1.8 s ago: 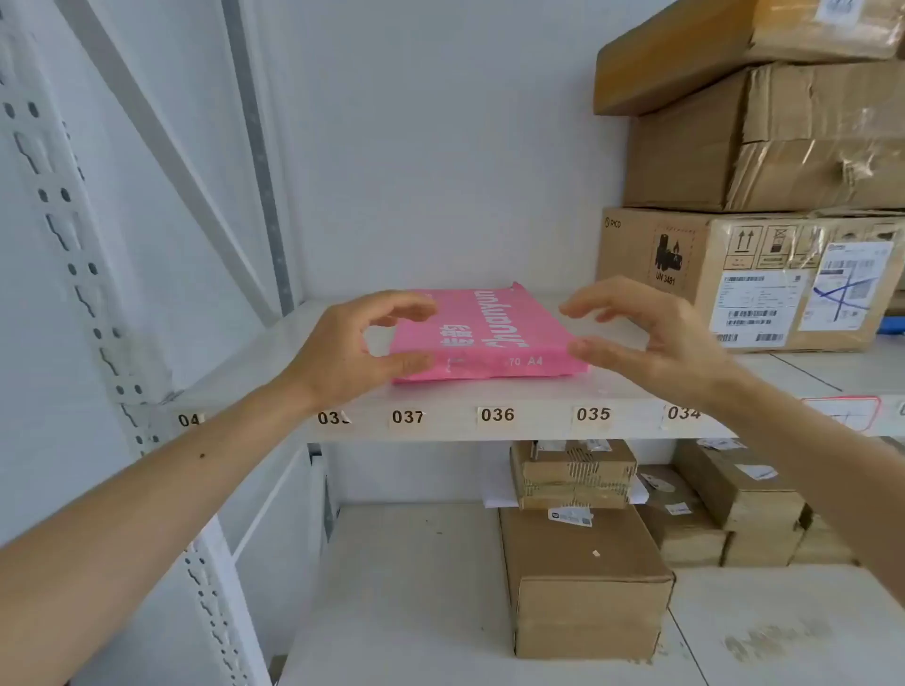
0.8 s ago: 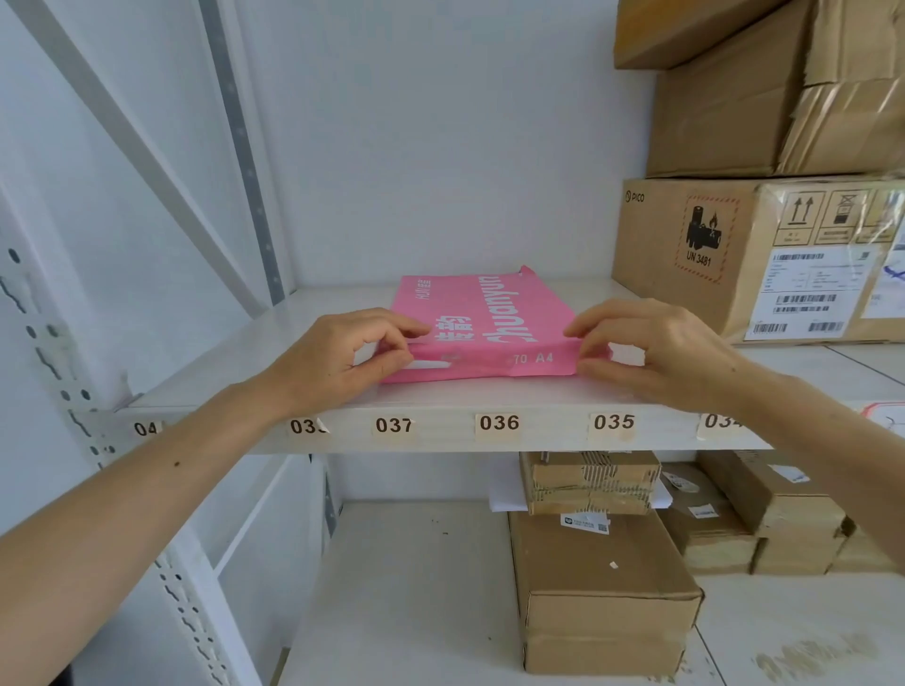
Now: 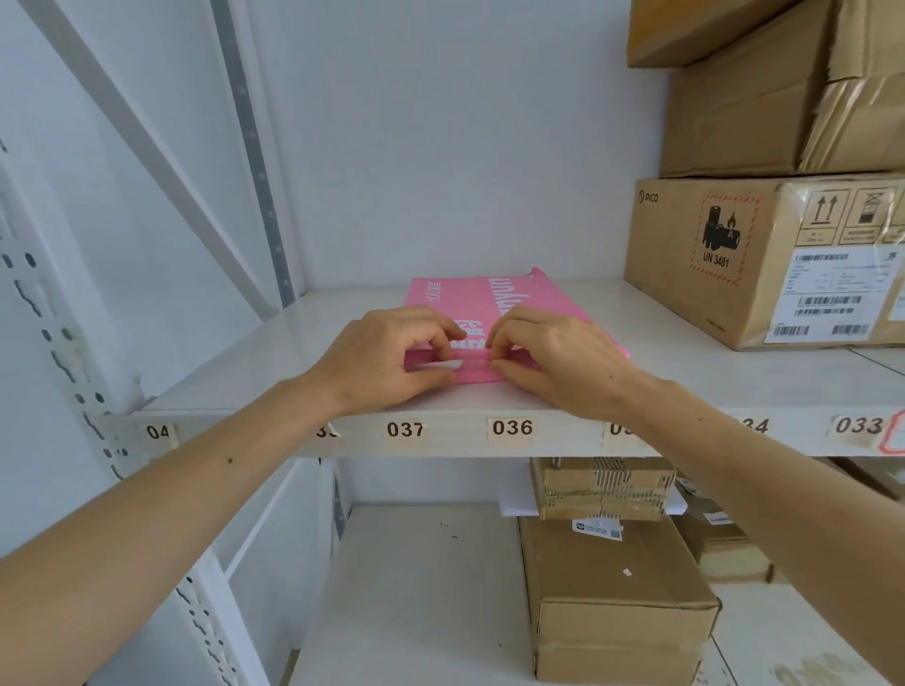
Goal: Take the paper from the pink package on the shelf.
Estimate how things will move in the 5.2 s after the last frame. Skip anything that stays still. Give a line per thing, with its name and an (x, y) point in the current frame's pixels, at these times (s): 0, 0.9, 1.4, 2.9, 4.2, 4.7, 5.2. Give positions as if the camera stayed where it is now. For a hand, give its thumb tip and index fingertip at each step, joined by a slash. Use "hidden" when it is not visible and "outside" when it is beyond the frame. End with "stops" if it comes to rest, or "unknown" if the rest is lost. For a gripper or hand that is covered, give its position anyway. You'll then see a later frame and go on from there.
pink paper package: (488, 325) (480, 323) (483, 323) (483, 321) (518, 403) (514, 480) (514, 480)
stack of white paper: hidden hidden (456, 363) (456, 363) (483, 398) (512, 490) (542, 540)
left hand: (462, 372)/(450, 363) (444, 313)/(432, 317) (454, 328)/(435, 316) (454, 348)/(470, 318) (387, 357)/(429, 387) (418, 490)/(429, 481) (426, 560)/(435, 545)
right hand: (497, 357)/(500, 357) (508, 362)/(505, 353) (504, 376)/(501, 387) (510, 338)/(520, 344) (575, 422)/(565, 420) (586, 668)/(573, 571) (651, 540)/(661, 553)

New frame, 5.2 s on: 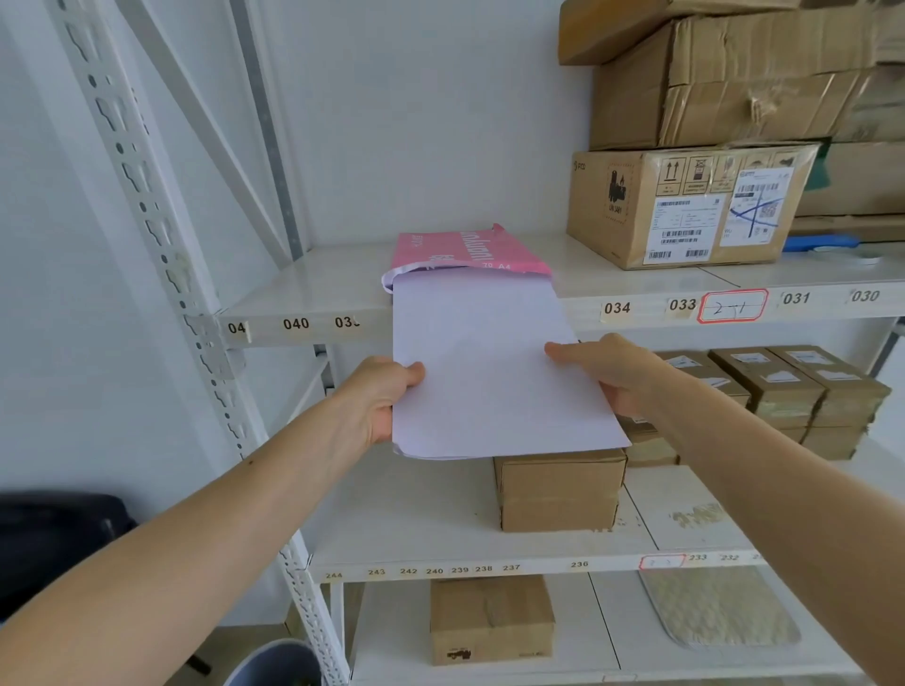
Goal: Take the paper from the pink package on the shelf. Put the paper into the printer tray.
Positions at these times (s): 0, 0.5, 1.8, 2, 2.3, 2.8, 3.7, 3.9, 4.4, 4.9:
stack of white paper: (488, 365) (529, 380) outside outside outside outside outside outside outside outside
left hand: (422, 374)/(427, 376) (471, 424)/(481, 418) outside outside outside outside outside outside outside outside
right hand: (543, 352)/(553, 367) (606, 377)/(615, 374) outside outside outside outside outside outside outside outside

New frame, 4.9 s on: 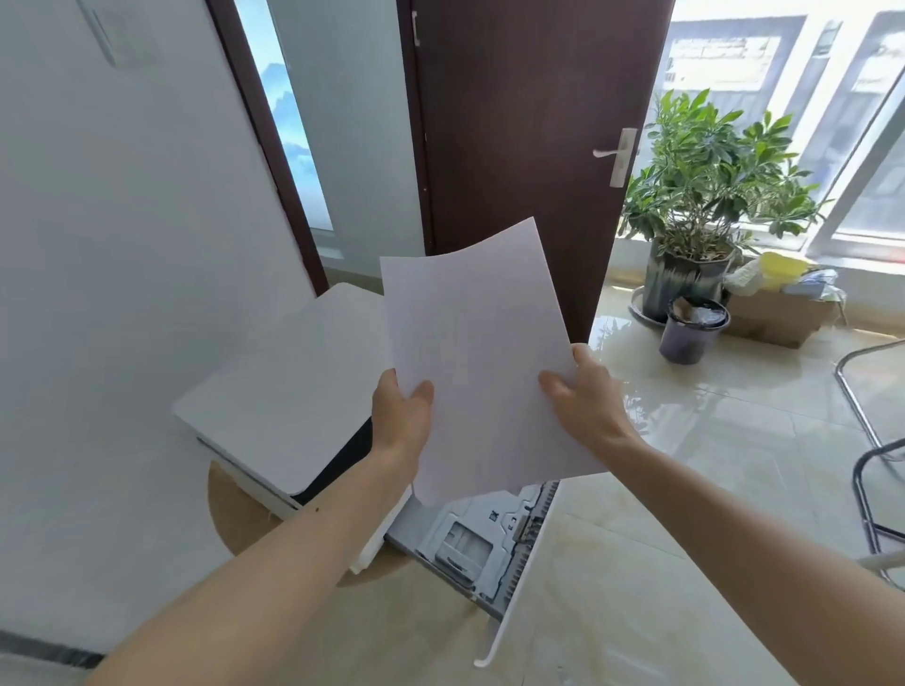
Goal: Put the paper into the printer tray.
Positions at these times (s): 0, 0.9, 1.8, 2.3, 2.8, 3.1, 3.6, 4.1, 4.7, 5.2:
stack of white paper: (484, 368) (445, 345) (485, 457) (506, 488) (499, 504) (487, 500) (477, 492) (474, 492) stops
left hand: (423, 385)/(424, 375) (411, 375)/(405, 369) (465, 504)/(472, 512) (493, 538)/(502, 542) (478, 547)/(470, 553) (464, 529)/(469, 534) (463, 551)/(453, 553) (476, 549)/(465, 545) (548, 552)/(529, 534) (542, 539)/(520, 526)
right hand: (552, 370)/(550, 359) (494, 310)/(487, 316) (523, 417)/(519, 426) (543, 450)/(540, 458) (530, 462)/(534, 472) (532, 465)/(531, 471) (523, 463)/(527, 470) (527, 465)/(522, 470) (525, 466)/(522, 470) (529, 473)/(531, 468)

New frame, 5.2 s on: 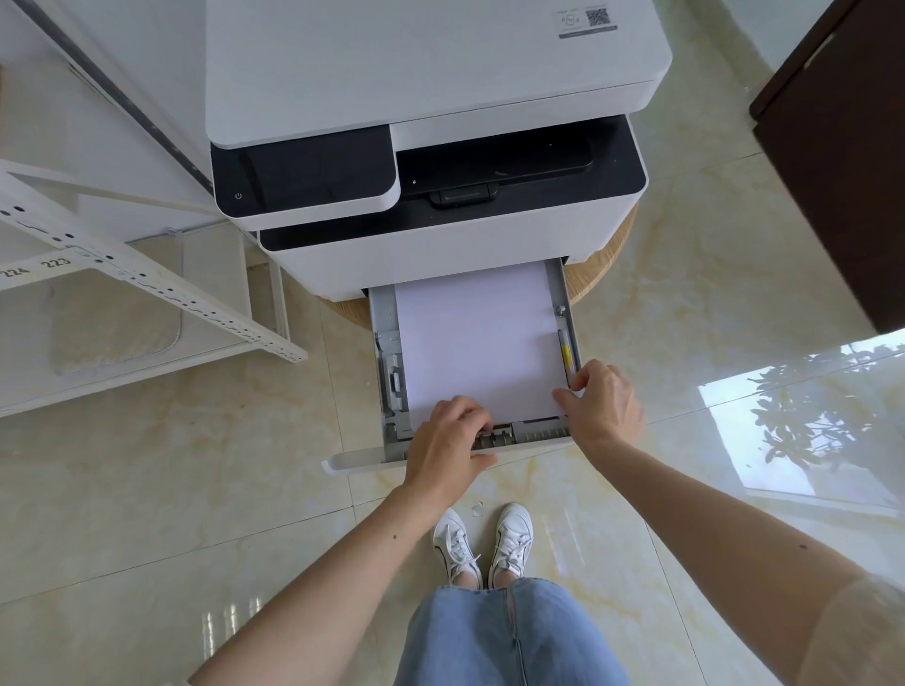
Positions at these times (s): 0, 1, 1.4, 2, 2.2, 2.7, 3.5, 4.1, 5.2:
stack of white paper: (478, 344) (479, 347) (479, 347) (479, 347) (479, 347) (480, 346) (476, 317) (472, 296) hidden
gray printer paper tray: (475, 361) (475, 361) (475, 361) (476, 360) (477, 361) (477, 358) (472, 326) (470, 307) (453, 282)
left hand: (495, 457)/(489, 423) (399, 382)/(386, 371) (403, 380)/(390, 370) (448, 467)/(388, 365) (428, 474)/(385, 375) (423, 462)/(385, 366) (412, 400)/(373, 318) (394, 355)/(310, 275) (370, 300)/(304, 275)
right hand: (565, 391)/(573, 390) (565, 362)/(564, 362) (565, 362)/(563, 362) (533, 426)/(570, 359) (550, 463)/(571, 364) (567, 446)/(572, 361) (553, 375)/(558, 297) (545, 336)/(607, 226) (545, 276)/(610, 209)

